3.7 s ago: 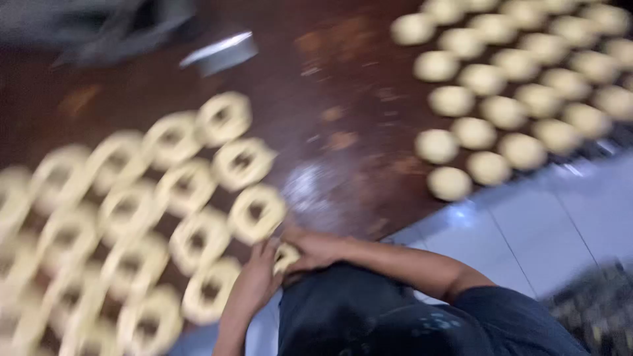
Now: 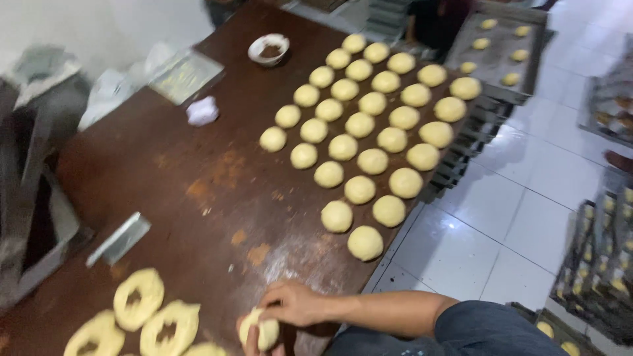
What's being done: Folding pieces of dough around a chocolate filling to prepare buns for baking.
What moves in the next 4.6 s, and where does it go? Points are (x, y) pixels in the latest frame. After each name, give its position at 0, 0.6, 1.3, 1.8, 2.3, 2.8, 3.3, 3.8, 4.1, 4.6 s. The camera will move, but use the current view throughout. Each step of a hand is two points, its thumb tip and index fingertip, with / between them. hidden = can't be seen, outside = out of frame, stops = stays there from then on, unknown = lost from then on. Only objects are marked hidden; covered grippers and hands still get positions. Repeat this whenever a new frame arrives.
chocolate-filled dough piece: (259, 330) (278, 268) (284, 197) (286, 193) (281, 197) stops
chocolate-filled dough piece: (206, 350) (206, 350) (206, 350) outside (201, 350) outside outside (243, 280) (281, 254) (282, 271)
right hand: (263, 319)/(262, 309) (292, 262)/(284, 243) (295, 190)/(293, 169) (289, 198)/(287, 193) (268, 292)/(260, 280) outside/(211, 328) outside (261, 291)/(254, 289) (288, 280)/(277, 253) (284, 270)/(279, 266)

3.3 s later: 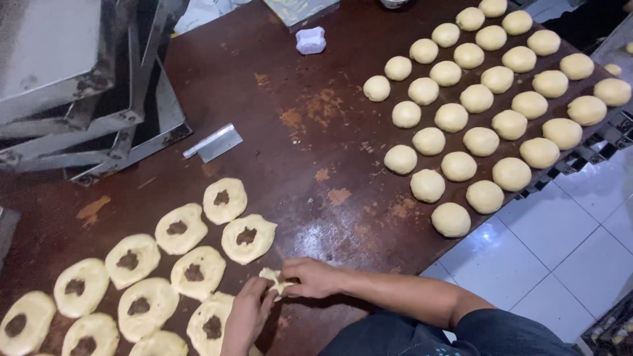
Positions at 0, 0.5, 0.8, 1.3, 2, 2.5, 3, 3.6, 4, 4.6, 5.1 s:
chocolate-filled dough piece: (274, 283) (358, 223) (378, 216) (374, 233) (332, 226) (333, 226) (335, 222) (342, 221) (359, 220) (390, 155) (364, 145)
left hand: (275, 295)/(270, 286) (326, 223)/(329, 204) (351, 215)/(366, 213) (348, 221)/(363, 218) (332, 218)/(327, 213) (319, 217)/(321, 210) (332, 212)/(330, 207) (340, 208)/(335, 203) (346, 206)/(348, 203) (346, 224)/(337, 210) (320, 291)/(316, 282)
right hand: (286, 294)/(281, 281) (364, 235)/(356, 230) (386, 235)/(379, 208) (386, 225)/(379, 220) (343, 230)/(342, 212) (344, 231)/(339, 204) (345, 228)/(344, 197) (350, 217)/(352, 196) (369, 215)/(368, 200) (412, 141)/(416, 123) (389, 123)/(387, 116)

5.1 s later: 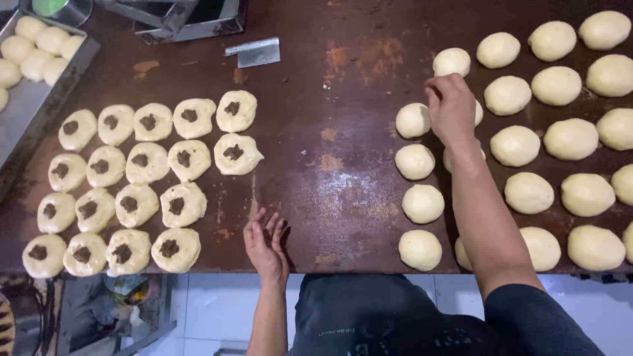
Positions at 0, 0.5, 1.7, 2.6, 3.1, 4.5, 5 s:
chocolate-filled dough piece: (236, 154) (236, 154) (233, 147) (271, 181) (269, 188) (283, 172) (306, 173)
left hand: (254, 224)/(260, 215) (246, 209)/(243, 203) (210, 154)/(214, 143) (252, 166)/(273, 168) (237, 170)/(267, 169) (244, 156)/(271, 155) (246, 165)/(263, 148)
right hand: (425, 92)/(427, 82) (430, 85)/(428, 81) (219, 152)/(223, 139) (229, 198)/(239, 160) (246, 187)/(255, 178) (248, 173)/(254, 160) (298, 171)/(310, 152)

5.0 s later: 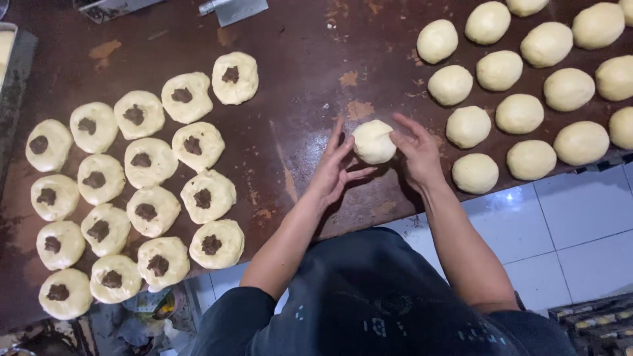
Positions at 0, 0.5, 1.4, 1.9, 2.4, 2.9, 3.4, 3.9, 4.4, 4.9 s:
chocolate-filled dough piece: (374, 141) (380, 151) outside (440, 0) (440, 0) (440, 0) (422, 23) (429, 22) (435, 3) (427, 8)
left hand: (350, 138)/(341, 120) (383, 149)/(375, 136) (318, 230)/(295, 227) (299, 234)/(281, 229) (278, 176)/(271, 169) (390, 21)/(370, 28) (450, 14)/outside (457, 20)/outside (452, 16)/outside (438, 9)/outside
right hand: (393, 136)/(395, 115) (389, 153)/(394, 131) outside outside (428, 90)/(426, 85) (434, 164)/(438, 157) (437, 175)/(441, 166) (452, 175)/(453, 166) (456, 173)/(458, 166) (457, 170)/(460, 164)

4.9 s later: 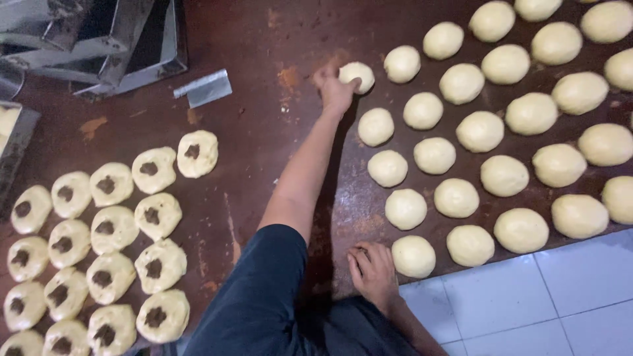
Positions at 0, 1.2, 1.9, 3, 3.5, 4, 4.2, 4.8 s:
chocolate-filled dough piece: (356, 78) (361, 66) stops
chocolate-filled dough piece: (197, 153) (197, 153) (197, 140) (231, 232) (253, 233) (230, 247) (213, 238) (189, 254)
left hand: (360, 82)/(343, 61) (228, 210)/(209, 187) (191, 174)/(175, 121) (186, 214)/(202, 188) (249, 215)/(269, 214) (177, 238)/(221, 230) (203, 233)/(224, 218) (154, 241)/(200, 229)
right hand: (351, 257)/(352, 251) (310, 242)/(312, 226) (202, 171)/(216, 120) (242, 239)/(241, 231) (234, 258)/(240, 238) (246, 238)/(250, 233) (203, 262)/(206, 230) (193, 253)/(200, 243)

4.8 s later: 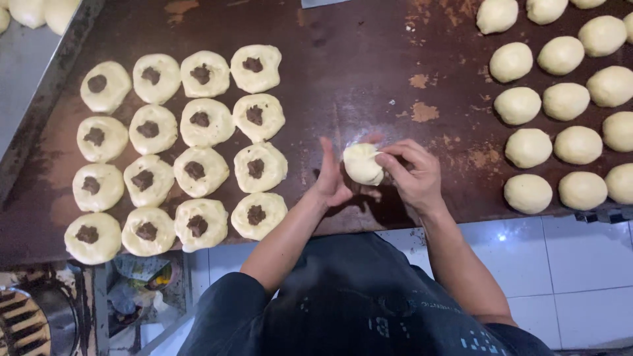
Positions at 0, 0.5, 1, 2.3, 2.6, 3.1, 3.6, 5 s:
chocolate-filled dough piece: (363, 163) (367, 159) (370, 157) (375, 158) (370, 165) (392, 163) (500, 194) (561, 194)
left hand: (335, 143)/(375, 140) (351, 143)/(357, 139) (350, 141)/(380, 146) (361, 148)/(370, 133) (353, 138)/(380, 147) (373, 143)/(387, 144) (481, 195)/(473, 172) (391, 163)/(372, 132)
right hand: (378, 159)/(380, 153) (370, 158)/(382, 136) (374, 167)/(381, 148) (380, 160)/(386, 148) (384, 174)/(390, 147) (390, 185)/(405, 154) (511, 200)/(521, 186) (593, 211)/(604, 167)

